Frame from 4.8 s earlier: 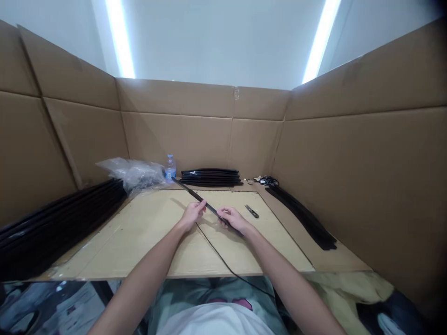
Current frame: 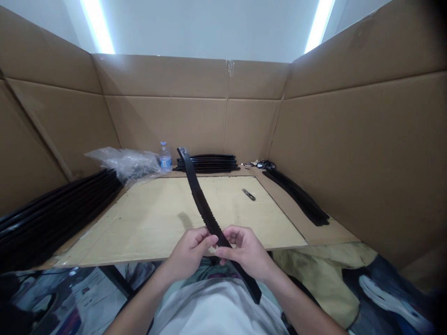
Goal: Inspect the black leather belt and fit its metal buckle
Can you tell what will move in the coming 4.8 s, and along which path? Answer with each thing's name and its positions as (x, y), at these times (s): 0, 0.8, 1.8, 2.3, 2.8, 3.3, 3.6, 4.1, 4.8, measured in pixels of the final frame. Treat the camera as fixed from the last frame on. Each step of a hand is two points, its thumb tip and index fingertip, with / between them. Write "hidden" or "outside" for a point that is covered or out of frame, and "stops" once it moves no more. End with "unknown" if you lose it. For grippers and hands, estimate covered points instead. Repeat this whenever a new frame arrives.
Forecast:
left hand: (218, 237)/(220, 247) (219, 233)/(223, 238) (220, 234)/(221, 242) (219, 235)/(216, 244) (219, 234)/(214, 246) (217, 232)/(212, 242) (222, 237)/(212, 238) (221, 239)/(222, 240) (223, 238)/(225, 241)
right hand: (216, 252)/(221, 244) (226, 229)/(230, 245) (225, 229)/(230, 243) (225, 231)/(230, 246) (225, 228)/(224, 249) (227, 230)/(222, 251) (221, 235)/(221, 251) (219, 242)/(227, 246) (226, 232)/(231, 246)

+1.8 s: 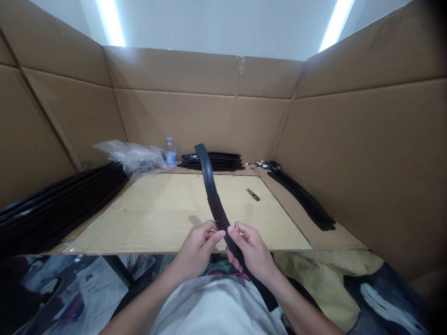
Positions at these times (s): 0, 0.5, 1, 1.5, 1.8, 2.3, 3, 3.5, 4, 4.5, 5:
left hand: (225, 232)/(226, 239) (224, 233)/(221, 242) (224, 232)/(219, 243) (223, 230)/(216, 239) (227, 234)/(217, 235) (226, 236)/(227, 238) (229, 236)/(230, 239) (224, 234)/(217, 233) (224, 237)/(220, 243) (223, 229)/(216, 239) (224, 232)/(217, 237)
right hand: (231, 227)/(235, 242) (231, 229)/(234, 244) (231, 226)/(228, 247) (232, 228)/(226, 249) (227, 233)/(226, 249) (225, 240)/(231, 244) (232, 230)/(236, 245) (225, 242)/(224, 235) (223, 250)/(233, 249) (231, 228)/(233, 242) (222, 243)/(227, 242)

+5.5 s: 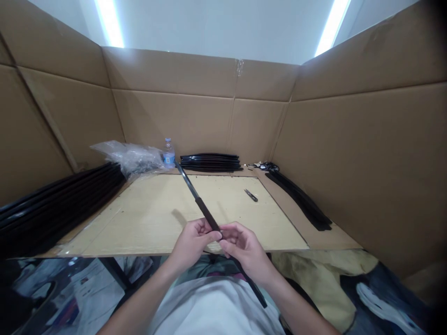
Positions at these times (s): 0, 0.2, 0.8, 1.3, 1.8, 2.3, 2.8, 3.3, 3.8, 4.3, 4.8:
curved black strip: (215, 226) (218, 226) (216, 222) (215, 223) (216, 223) (212, 223) (211, 222) (211, 221) (206, 215) stops
left hand: (222, 232)/(216, 234) (222, 234)/(211, 239) (218, 226)/(211, 232) (215, 223)/(205, 234) (219, 229)/(206, 237) (218, 229)/(214, 230) (212, 220)/(205, 228) (209, 218)/(201, 227) stops
right hand: (222, 242)/(221, 230) (218, 252)/(222, 241) (226, 235)/(222, 231) (229, 232)/(225, 235) (220, 255)/(225, 242) (220, 240)/(217, 233) (222, 235)/(216, 225) (219, 244)/(219, 231) (218, 240)/(218, 238) (221, 233)/(216, 231) (220, 236)/(226, 236)

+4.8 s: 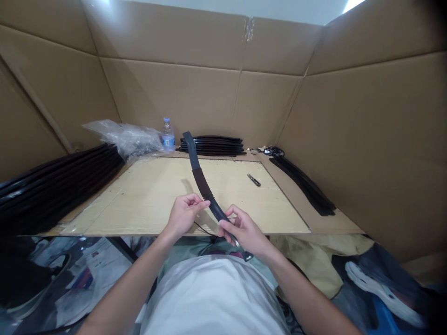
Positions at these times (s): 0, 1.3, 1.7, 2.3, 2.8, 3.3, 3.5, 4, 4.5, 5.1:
curved black strip: (210, 199) (214, 204) (215, 203) (215, 203) (212, 205) (215, 187) (213, 167) (207, 166) (210, 168) (211, 169)
thin dark brown cord: (205, 232) (207, 232) (208, 232) (209, 233) (208, 233) (213, 231) (219, 218) stops
left hand: (209, 201)/(201, 209) (214, 206)/(206, 212) (214, 205)/(207, 213) (216, 207)/(206, 215) (217, 208)/(208, 215) (215, 188)/(210, 194) (213, 168)/(210, 172) (208, 168)/(205, 172) (208, 167)/(206, 174) (211, 170)/(206, 175)
right hand: (222, 220)/(227, 219) (219, 230)/(224, 223) (227, 210)/(230, 219) (222, 217)/(227, 218) (220, 220)/(219, 222) (214, 198)/(221, 195) (217, 167)/(217, 172) (213, 173)/(215, 173) (214, 171)/(217, 173) (212, 181)/(214, 176)

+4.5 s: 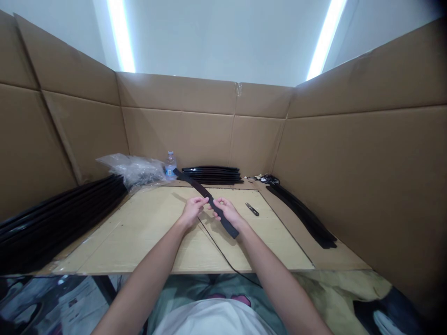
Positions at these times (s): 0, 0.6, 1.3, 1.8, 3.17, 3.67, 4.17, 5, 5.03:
thin dark brown cord: (219, 249) (220, 250) (219, 251) (218, 251) (216, 249) (217, 247) (213, 243) (210, 236) (210, 236)
right hand: (213, 202)/(217, 203) (211, 212)/(214, 207) (211, 207)/(214, 205) (212, 205)/(211, 202) stops

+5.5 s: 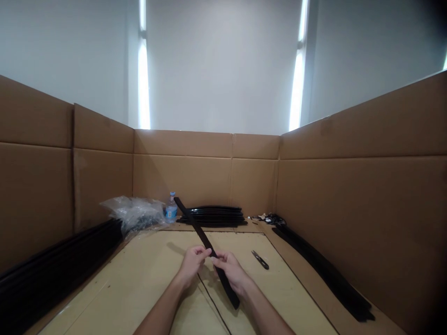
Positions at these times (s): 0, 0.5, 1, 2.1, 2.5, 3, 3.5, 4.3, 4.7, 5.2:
thin dark brown cord: (214, 305) (212, 304) (214, 312) (226, 326) (227, 330) (225, 329) (225, 329) (227, 329) stops
left hand: (211, 250)/(206, 258) (210, 248)/(206, 257) (212, 249)/(208, 259) (215, 252)/(213, 259) (216, 253)/(213, 259) (216, 255)/(215, 261) (217, 256)/(216, 263) (218, 253)/(215, 259) (217, 252)/(214, 258) (217, 250)/(217, 255)
right hand: (211, 259)/(213, 257) (216, 250)/(215, 253) (212, 258)/(210, 261) (218, 255)/(221, 256) (216, 258)/(216, 252) (217, 255)/(218, 256) (217, 251)/(217, 258) (219, 250)/(219, 259) stops

